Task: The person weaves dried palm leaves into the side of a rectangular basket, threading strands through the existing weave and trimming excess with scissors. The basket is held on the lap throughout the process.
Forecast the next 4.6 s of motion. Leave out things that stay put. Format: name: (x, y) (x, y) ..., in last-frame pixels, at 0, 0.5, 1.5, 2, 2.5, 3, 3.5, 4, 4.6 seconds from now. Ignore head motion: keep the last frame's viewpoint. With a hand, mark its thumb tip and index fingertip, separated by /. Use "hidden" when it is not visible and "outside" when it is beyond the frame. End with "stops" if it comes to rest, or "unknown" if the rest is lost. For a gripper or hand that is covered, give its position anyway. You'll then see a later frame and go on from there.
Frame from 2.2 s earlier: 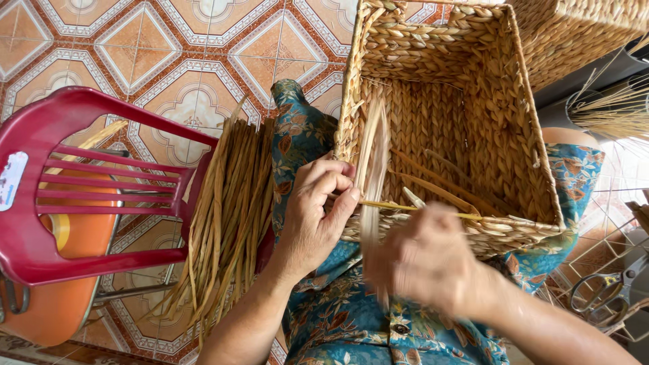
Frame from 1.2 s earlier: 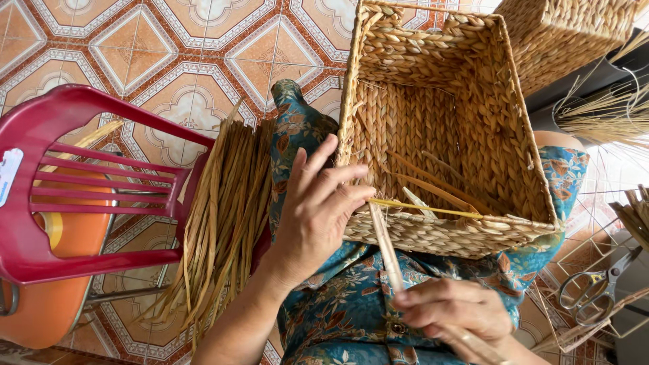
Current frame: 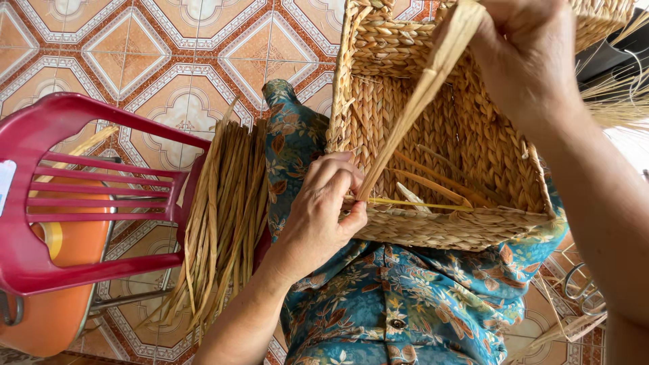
rectangular woven basket: (434, 127) (430, 134) (441, 125) (439, 129) (445, 129) (429, 148) (444, 137) (434, 135) (437, 133)
dried palm leaf strand: (431, 81) (400, 115) (392, 138) (389, 297) (435, 271) (388, 70) (445, 105) (431, 114) (424, 116)
left hand: (364, 202)/(356, 188) (367, 203)/(359, 183) (371, 192)/(362, 186) (368, 190)/(357, 188) (367, 201)/(378, 198) (382, 197)/(370, 198) (384, 204)/(373, 193) (383, 202)/(372, 188) (379, 203)/(367, 187)
right hand: (457, 16)/(442, 28) (406, 84)/(394, 103) (379, 245)/(372, 235) (381, 273)/(361, 254) (479, 301)/(447, 302) (392, 53)/(401, 15) (471, 65)/(464, 61) (455, 80)/(432, 99) (448, 81)/(427, 103)

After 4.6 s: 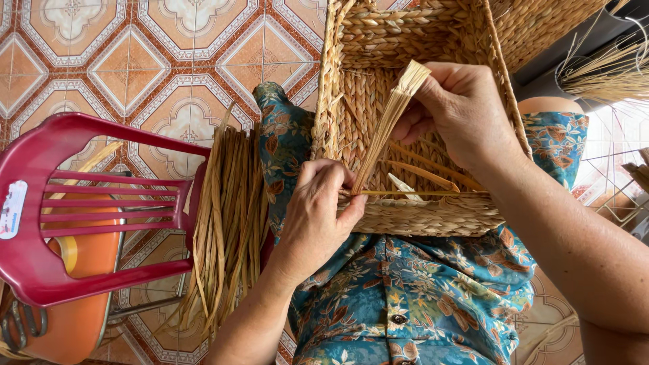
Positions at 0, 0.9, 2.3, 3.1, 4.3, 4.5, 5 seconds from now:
rectangular woven basket: (411, 122) (411, 115) (415, 103) (411, 103) (415, 110) (415, 109) (408, 116)
dried palm leaf strand: (396, 106) (387, 105) (393, 118) (396, 128) (368, 119) (377, 124) (379, 266)
left hand: (363, 198)/(348, 183) (362, 197)/(348, 181) (361, 197)/(347, 182) (362, 196)/(347, 179) (350, 181)/(344, 180) stops
right hand: (413, 69)/(397, 93) (386, 111)/(375, 122) (368, 174)/(361, 163) (364, 189)/(360, 177) (365, 202)/(371, 196) (370, 198)/(371, 198) (414, 291)/(401, 273)

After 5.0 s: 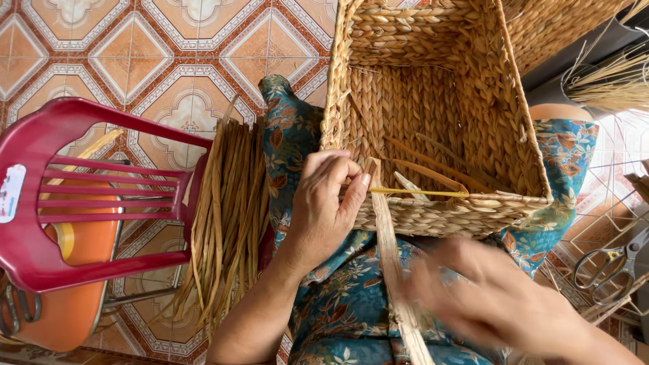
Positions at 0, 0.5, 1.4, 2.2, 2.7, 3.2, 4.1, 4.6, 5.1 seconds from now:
dried palm leaf strand: (391, 269) (453, 269) (411, 84) (396, 125) (387, 131) (397, 140) (394, 144) (406, 145) (382, 201)
left hand: (367, 177)/(356, 181) (374, 195)/(374, 186) (373, 197)/(363, 188) (373, 198)/(363, 181) (374, 199)/(362, 183) (373, 199)/(362, 185) (381, 193)/(371, 182) (381, 186)/(368, 191) (379, 184)/(366, 186)
right hand: (427, 296)/(414, 277) (476, 302)/(462, 296) (431, 24)/(433, 27) (404, 102)/(392, 122) (381, 172)/(378, 176) (381, 190)/(373, 181) (390, 188)/(386, 179) (383, 213)/(392, 211) (395, 288)/(399, 283)

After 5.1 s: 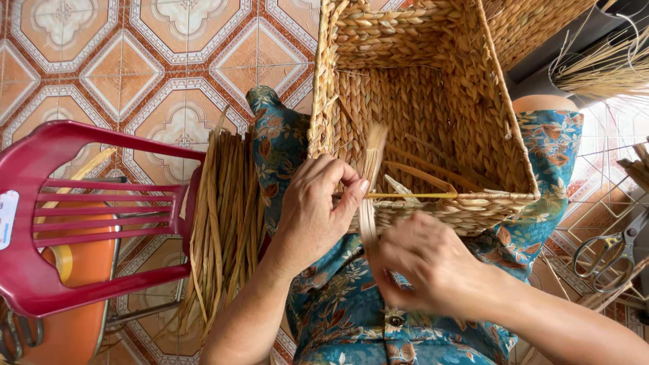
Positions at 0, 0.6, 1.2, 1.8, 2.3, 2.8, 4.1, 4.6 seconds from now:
rectangular woven basket: (416, 112) (412, 112) (421, 114) (401, 118) (401, 118) (401, 118) (398, 111) (400, 112)
dried palm leaf strand: (369, 198) (434, 248) (460, 283) (454, 93) (452, 98) (456, 95) (428, 233) (424, 123)
left hand: (364, 181)/(352, 185) (363, 186)/(354, 181) (359, 194)/(378, 190) (377, 218)/(382, 192) (389, 224)/(391, 195) (361, 214)/(360, 188) (367, 196)/(376, 185) (384, 176)/(373, 180)
right hand: (387, 282)/(390, 277) (431, 262)/(422, 252) (492, 309)/(473, 297) (461, 77)/(462, 85) (455, 92)/(456, 94) (457, 87)/(453, 92) (462, 262)/(450, 266) (429, 218)/(423, 191)

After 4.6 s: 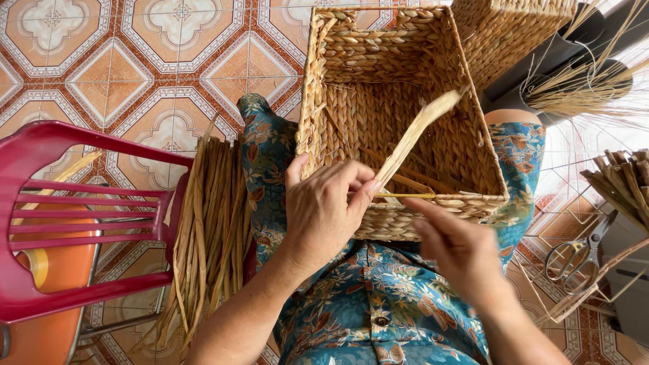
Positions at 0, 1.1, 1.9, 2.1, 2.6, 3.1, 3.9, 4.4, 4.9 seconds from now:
dried palm leaf strand: (416, 132) (424, 136) (476, 202) (469, 151) (407, 193) (470, 204) (412, 208) (410, 223) (425, 233)
left hand: (377, 182)/(366, 186) (388, 182)/(375, 187) (390, 204)/(400, 197) (399, 201)/(412, 187) (413, 197)/(412, 180) (406, 199)/(421, 193) (413, 196)/(419, 182) (403, 202)/(419, 188) (410, 205)/(424, 189)
right hand: (419, 224)/(413, 198) (450, 237)/(436, 219) (521, 215)/(494, 216) (527, 194)/(494, 176) (403, 232)/(407, 211) (499, 213)/(482, 216) (419, 234)/(427, 210) (420, 248)/(429, 243) (452, 244)/(441, 245)

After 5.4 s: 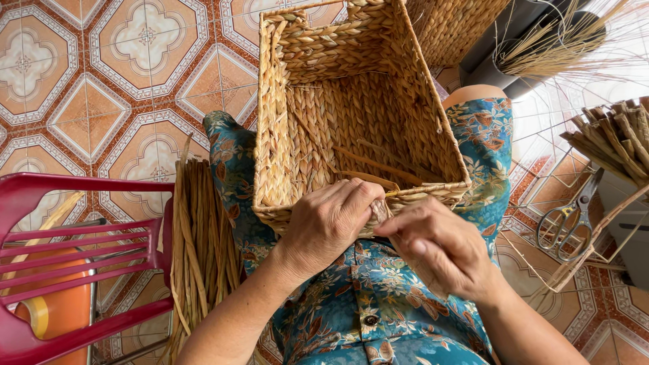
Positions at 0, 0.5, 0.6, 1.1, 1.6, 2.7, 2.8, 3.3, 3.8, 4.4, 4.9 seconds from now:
dried palm leaf strand: (381, 211) (405, 247) (406, 247) (408, 166) (393, 167) (384, 217) (395, 224) (428, 217) (410, 164) (405, 173) (403, 182)
left hand: (372, 204)/(377, 192) (368, 196)/(372, 189) (370, 195)/(371, 190) (374, 198)/(378, 186) (374, 194)/(378, 188) (371, 202)/(389, 182) (371, 206)/(384, 187) (381, 210)/(387, 191) (398, 187)/(386, 185) (394, 199)/(381, 184) (392, 206)/(381, 183)
right hand: (415, 243)/(413, 246) (522, 212)/(531, 196) (493, 208)/(510, 177) (417, 164)/(416, 159) (423, 144)/(418, 128) (395, 235)/(397, 226) (400, 236)/(401, 230) (447, 221)/(439, 242) (420, 162)/(401, 137) (413, 170)/(401, 157) (411, 176)/(404, 162)

